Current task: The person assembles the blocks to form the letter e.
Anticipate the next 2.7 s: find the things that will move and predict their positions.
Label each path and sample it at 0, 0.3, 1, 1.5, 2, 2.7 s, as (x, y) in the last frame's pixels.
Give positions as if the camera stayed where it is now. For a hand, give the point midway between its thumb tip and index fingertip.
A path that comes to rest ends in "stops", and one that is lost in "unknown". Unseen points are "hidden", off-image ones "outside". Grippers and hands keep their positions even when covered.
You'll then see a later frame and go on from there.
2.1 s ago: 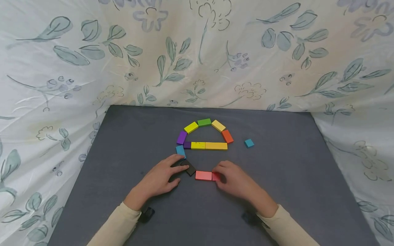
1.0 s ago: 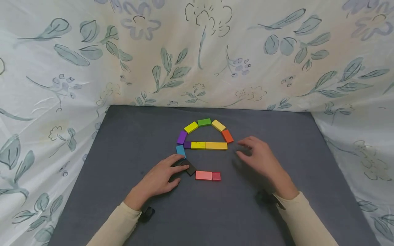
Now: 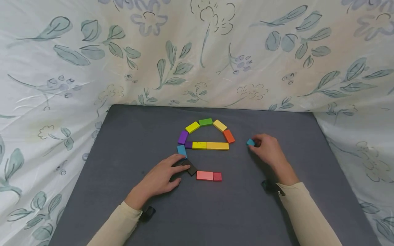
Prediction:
small teal square block: (251, 143) (251, 144) (243, 150) (236, 162) (231, 170) (228, 176)
right hand: (252, 144) (252, 144) (245, 152) (237, 164) (232, 173) (228, 179)

